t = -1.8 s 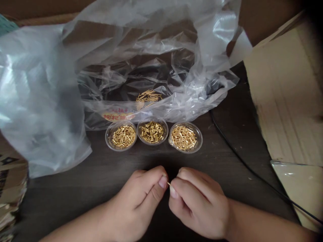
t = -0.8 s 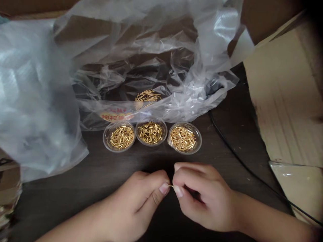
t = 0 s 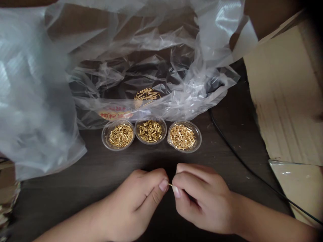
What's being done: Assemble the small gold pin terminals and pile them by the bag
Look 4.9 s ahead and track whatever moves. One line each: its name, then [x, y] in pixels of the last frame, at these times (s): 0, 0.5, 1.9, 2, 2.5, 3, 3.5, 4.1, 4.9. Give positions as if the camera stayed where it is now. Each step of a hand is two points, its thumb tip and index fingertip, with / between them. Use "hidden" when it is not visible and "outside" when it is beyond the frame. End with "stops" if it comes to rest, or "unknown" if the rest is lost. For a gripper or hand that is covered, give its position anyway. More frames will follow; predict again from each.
small gold pin terminal: [171, 185] [172, 186] [169, 186] [170, 186] [170, 187] [170, 189] [171, 191] [172, 191] [172, 195]
left hand: [168, 182]/[158, 201] [170, 185]/[156, 204] [168, 183]/[156, 203] [168, 183]/[156, 203] [168, 186]/[157, 204] [166, 190]/[156, 205] [167, 190]/[156, 205] [168, 192]/[157, 206] [173, 200]/[168, 210]
right hand: [178, 184]/[183, 201] [179, 185]/[186, 200] [179, 186]/[179, 204] [178, 186]/[178, 204] [176, 188]/[177, 202] [169, 191]/[176, 198] [179, 192]/[181, 206] [180, 193]/[189, 209] [183, 199]/[188, 216]

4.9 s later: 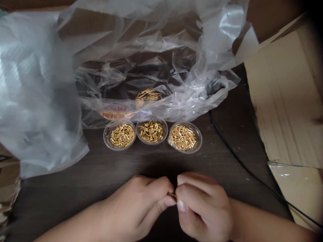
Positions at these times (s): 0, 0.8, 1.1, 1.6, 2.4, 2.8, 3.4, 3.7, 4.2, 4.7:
small gold pin terminal: [172, 195] [171, 195] [172, 193] [171, 192] [170, 185] [164, 186] [154, 188] [149, 189] [151, 185] [157, 190]
left hand: [173, 200]/[168, 210] [170, 189]/[170, 206] [169, 191]/[169, 204] [169, 189]/[165, 203] [165, 184]/[165, 195] [163, 193]/[168, 198] [154, 189]/[154, 185] [148, 190]/[157, 186] [149, 186]/[150, 187] [155, 191]/[157, 196]
right hand: [184, 199]/[189, 216] [176, 194]/[189, 210] [176, 193]/[189, 208] [176, 193]/[190, 207] [172, 186]/[186, 203] [168, 205]/[165, 215] [127, 140]/[129, 145] [122, 131]/[119, 137] [123, 130]/[118, 133] [163, 193]/[163, 197]

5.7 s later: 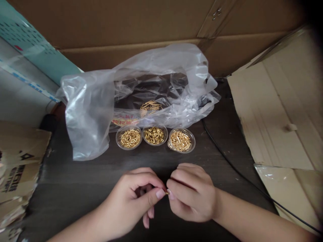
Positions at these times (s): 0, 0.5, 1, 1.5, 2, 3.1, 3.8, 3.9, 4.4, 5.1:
small gold pin terminal: [166, 193] [163, 188] [160, 185] [162, 184] [163, 188] [162, 182] [163, 184] [163, 187] stops
small gold pin piece: hidden hidden hidden [171, 183] [164, 186] [163, 185] [164, 186] [168, 185] [171, 188] [167, 188]
left hand: [164, 189]/[164, 198] [165, 185]/[162, 193] [161, 181]/[160, 188] [159, 181]/[160, 190] [158, 186]/[163, 194] [160, 181]/[160, 190] [159, 184]/[161, 192] [158, 185]/[161, 194] [161, 189]/[163, 199] [159, 187]/[161, 200]
right hand: [172, 190]/[170, 195] [174, 185]/[163, 182] [167, 178]/[164, 178] [175, 179]/[174, 187] [170, 186]/[171, 193] [167, 183]/[166, 191] [169, 186]/[173, 199] [173, 186]/[179, 199] [175, 189]/[187, 198] [175, 192]/[183, 197]

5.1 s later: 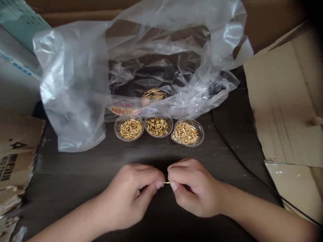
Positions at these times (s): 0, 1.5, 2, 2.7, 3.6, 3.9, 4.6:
small gold pin terminal: [166, 183] [176, 165] [175, 167] [174, 166] [174, 167] [175, 168] [174, 164]
small gold pin piece: [169, 182] [180, 164] [179, 168] [177, 166] [177, 167] [177, 168] [179, 164]
left hand: [160, 181]/[162, 194] [177, 164]/[176, 173] [175, 164]/[174, 176] [174, 163]/[173, 177] [171, 165]/[171, 178] [172, 164]/[171, 179] [172, 165]/[176, 176]
right hand: [177, 186]/[186, 193] [184, 166]/[193, 180] [183, 167]/[194, 181] [181, 165]/[191, 180] [183, 168]/[190, 181] [184, 168]/[185, 180] [182, 164]/[191, 177]

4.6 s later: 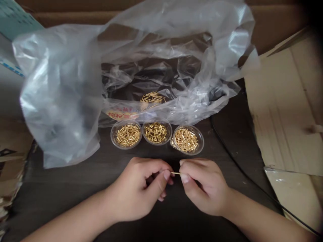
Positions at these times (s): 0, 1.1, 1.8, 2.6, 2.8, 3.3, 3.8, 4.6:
small gold pin terminal: [174, 173] [172, 183] [172, 181] [170, 177] stops
small gold pin piece: [178, 173] [175, 182] [176, 181] [175, 175] stops
left hand: [171, 174]/[175, 186] [170, 188]/[163, 204] [168, 182]/[168, 197] [169, 180]/[165, 191] [169, 180]/[165, 191] [170, 181]/[164, 194] [169, 179]/[164, 193] [172, 180]/[170, 190]
right hand: [182, 174]/[191, 188] [178, 183]/[191, 198] [179, 183]/[183, 196] [179, 175]/[179, 184] [178, 176]/[179, 184] [178, 174]/[180, 182] [180, 177]/[181, 187] [176, 176]/[175, 182]

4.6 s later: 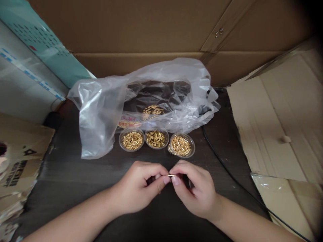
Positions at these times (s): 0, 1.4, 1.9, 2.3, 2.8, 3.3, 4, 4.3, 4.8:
small gold pin terminal: [170, 175] [168, 175] [170, 173] [171, 172] [208, 168] hidden hidden hidden hidden
left hand: [170, 179]/[169, 188] [166, 174]/[163, 186] [167, 175]/[165, 182] [169, 176]/[166, 178] [166, 173]/[164, 179] [165, 177]/[165, 183] [166, 177]/[165, 183] [166, 179]/[165, 184] [168, 179]/[165, 181]
right hand: [173, 176]/[173, 180] [171, 173]/[171, 180] [168, 174]/[169, 176] [172, 174]/[171, 174] [207, 163]/[211, 172] [153, 101]/[153, 104] [156, 134]/[156, 137] [156, 134]/[154, 139] [153, 134]/[156, 137]

